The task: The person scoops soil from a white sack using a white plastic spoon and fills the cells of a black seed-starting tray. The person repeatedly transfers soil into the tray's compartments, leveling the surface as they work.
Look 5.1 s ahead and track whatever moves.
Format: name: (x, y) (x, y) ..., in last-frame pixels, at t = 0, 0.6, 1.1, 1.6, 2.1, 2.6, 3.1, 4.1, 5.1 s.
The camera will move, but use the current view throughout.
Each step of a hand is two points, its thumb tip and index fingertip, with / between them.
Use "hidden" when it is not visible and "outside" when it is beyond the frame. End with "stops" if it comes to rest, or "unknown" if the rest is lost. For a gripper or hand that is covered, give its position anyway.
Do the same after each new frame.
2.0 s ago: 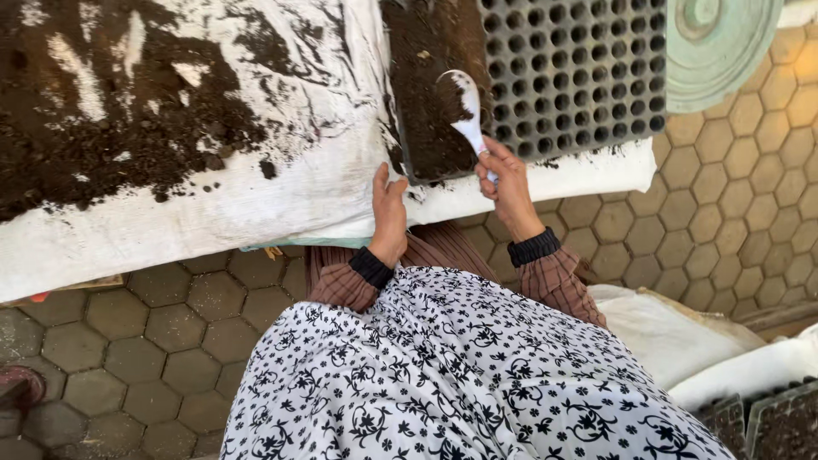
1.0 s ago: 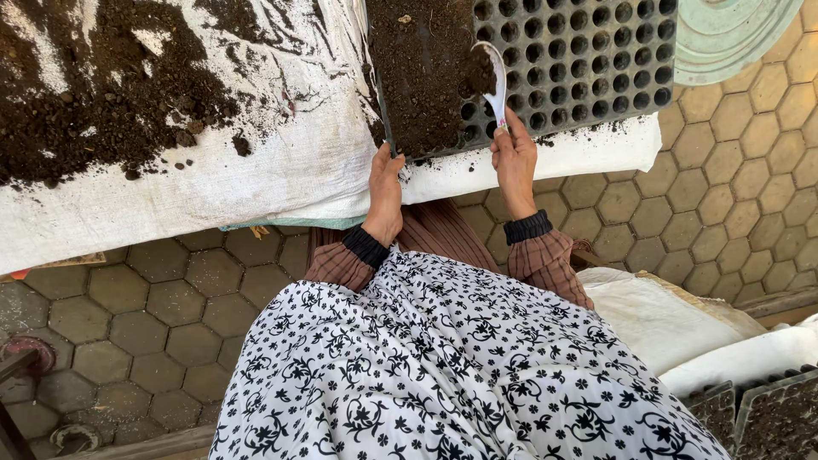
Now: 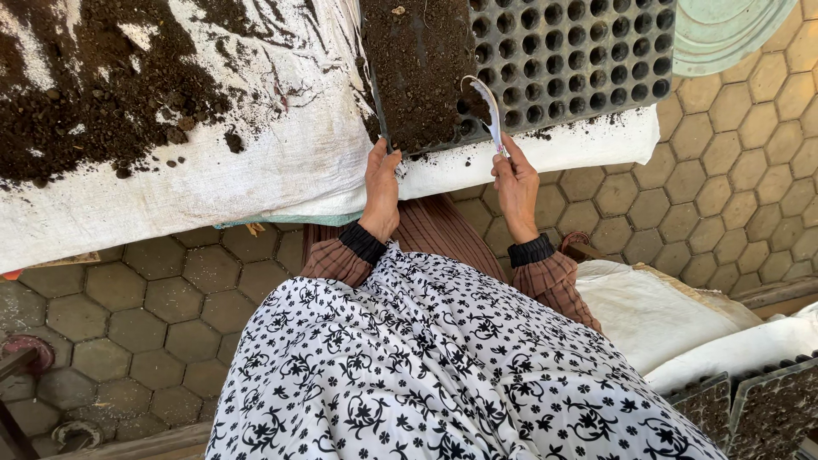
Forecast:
white plastic spoon: (491, 116) (484, 86) (489, 102) (425, 85) (38, 134) outside (25, 173) (467, 125) (497, 144)
left hand: (397, 154)/(384, 141) (396, 156)/(383, 143) (397, 156)/(385, 142) (377, 150)/(370, 140) (120, 155)/(123, 140) (16, 152)/(37, 143) (54, 183)/(63, 177) (428, 186)/(416, 171) (435, 164)/(438, 158)
right hand: (498, 157)/(503, 132) (493, 128)/(497, 104) (502, 142)/(501, 122) (443, 126)/(439, 111) (91, 140)/(82, 130) outside (53, 175)/(49, 166) (483, 161)/(477, 138) (501, 185)/(505, 163)

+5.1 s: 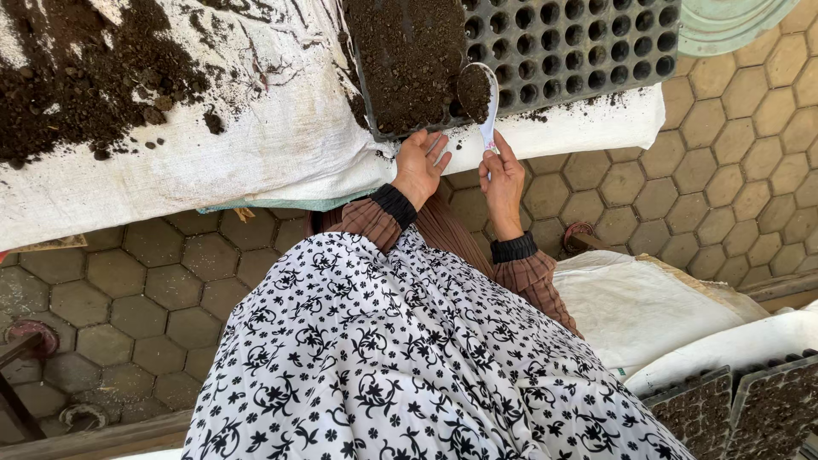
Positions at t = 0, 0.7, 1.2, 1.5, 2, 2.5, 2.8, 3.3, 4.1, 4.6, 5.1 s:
white plastic spoon: (484, 109) (481, 108) (482, 110) (481, 110) (482, 118) (470, 110) (469, 67) (473, 127) (424, 80) (66, 85) outside
left hand: (421, 134)/(426, 130) (424, 132)/(429, 129) (426, 132)/(431, 130) (427, 133)/(431, 131) (428, 132)/(430, 129) (426, 132)/(431, 131) (425, 133)/(429, 130) (415, 137)/(420, 133) (417, 143)/(428, 144) (171, 126)/(182, 124) (5, 164)/(24, 150)
right hand: (489, 152)/(494, 129) (484, 150)/(490, 127) (481, 152)/(490, 128) (482, 155)/(491, 131) (481, 162)/(493, 136) (484, 151)/(490, 128) (483, 103)/(482, 84) (493, 160)/(489, 143) (444, 112)/(439, 97) (118, 104)/(115, 91) outside

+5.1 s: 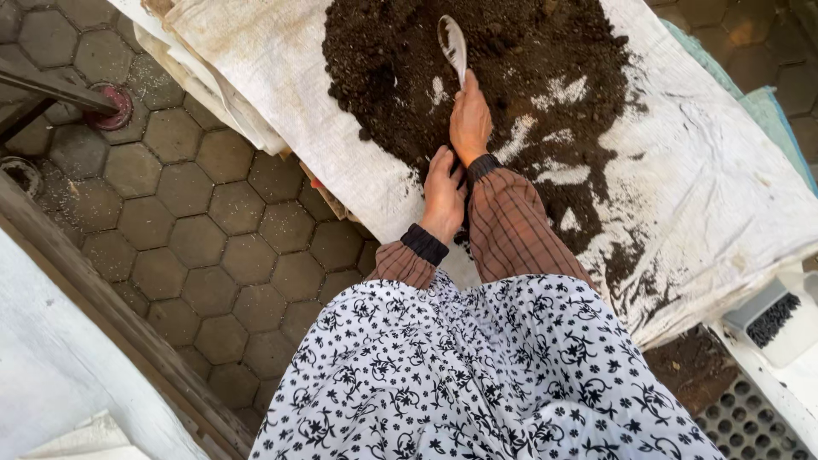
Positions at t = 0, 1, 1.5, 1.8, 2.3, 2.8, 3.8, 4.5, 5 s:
white plastic spoon: (456, 54) (497, 146) (637, 322) (709, 417) (726, 432) (725, 429) (728, 426) stops
left hand: (447, 156)/(445, 147) (481, 190)/(472, 175) (604, 357)/(607, 346) (628, 423)/(629, 415) (588, 430)/(585, 428) (587, 424)/(589, 425) stops
right hand: (460, 91)/(470, 70) (508, 181)/(506, 159) (635, 364)/(632, 339) (696, 447)/(697, 423) (710, 453)/(715, 438) (705, 452)/(715, 437) (708, 450)/(718, 437) (709, 447)/(726, 436) (705, 448)/(725, 440)

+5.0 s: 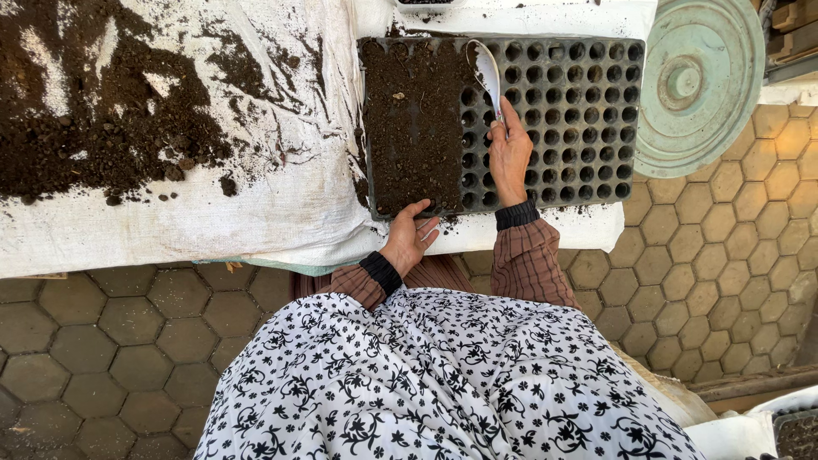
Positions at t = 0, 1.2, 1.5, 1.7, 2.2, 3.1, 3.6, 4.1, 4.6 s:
white plastic spoon: (491, 83) (467, 79) (476, 66) (464, 83) (237, 121) outside (60, 151) (426, 153) (511, 153)
left hand: (418, 205)/(429, 200) (419, 208)/(429, 204) (419, 208)/(428, 203) (420, 207)/(429, 203) (309, 177)/(326, 169) (43, 175)/(57, 159) (122, 192)/(124, 175) (424, 233)/(428, 220) (421, 231)/(425, 226)
right hand: (497, 124)/(506, 98) (476, 114)/(477, 96) (480, 103)/(482, 83) (470, 114)/(470, 98) (272, 148)/(268, 132) (26, 148)/(10, 136) (105, 166)/(100, 153) (442, 192)/(438, 171) (512, 188)/(514, 167)

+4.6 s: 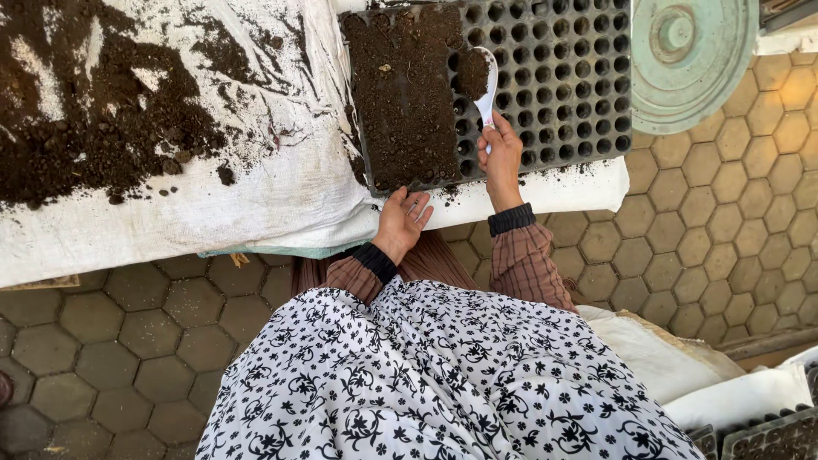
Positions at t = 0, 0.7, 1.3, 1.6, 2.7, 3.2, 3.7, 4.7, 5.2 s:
white plastic spoon: (483, 95) (479, 82) (479, 81) (478, 79) (104, 159) outside (51, 209) (512, 104) (507, 91)
left hand: (402, 191)/(407, 188) (404, 188)/(408, 187) (405, 187)/(407, 185) (404, 188)/(406, 186) (200, 189)/(216, 171) (86, 208)/(102, 190) (140, 226)/(150, 208) (419, 197)/(427, 198) (410, 198)/(414, 196)
right hand: (487, 130)/(488, 110) (483, 122)/(488, 102) (481, 124)/(489, 99) (484, 121)/(488, 99) (150, 174)/(140, 162) (32, 173)/(13, 161) (87, 206)/(82, 199) (519, 143)/(517, 121) (512, 132)/(514, 110)

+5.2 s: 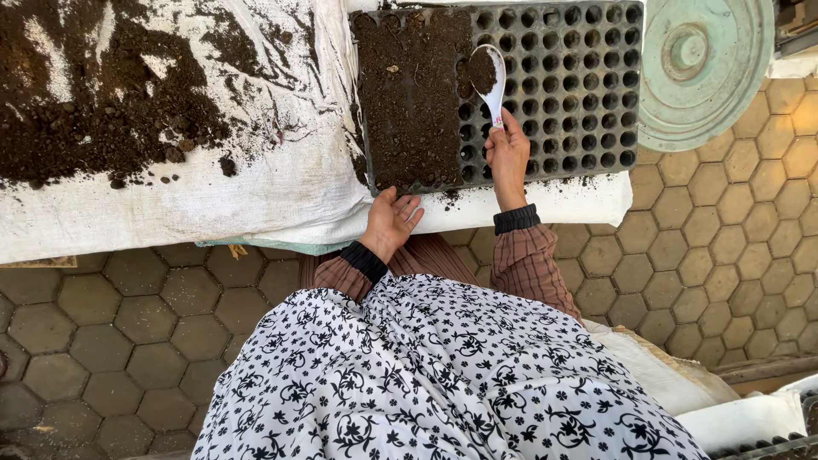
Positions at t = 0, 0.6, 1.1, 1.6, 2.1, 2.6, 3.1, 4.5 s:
white plastic spoon: (492, 88) (491, 89) (487, 82) (486, 112) (487, 129) (489, 130) (481, 123) outside
left hand: (392, 190)/(398, 190) (393, 188)/(396, 187) (392, 186)/(396, 185) (393, 187)/(396, 186) (393, 190)/(396, 189) (394, 190)/(396, 189) (394, 190)/(395, 188) outside/(12, 148)
right hand: (495, 130)/(499, 108) (495, 132)/(499, 109) (493, 122)/(496, 101) (495, 149)/(494, 131) (496, 167)/(499, 145) (498, 168)/(504, 146) (487, 160)/(489, 141) outside

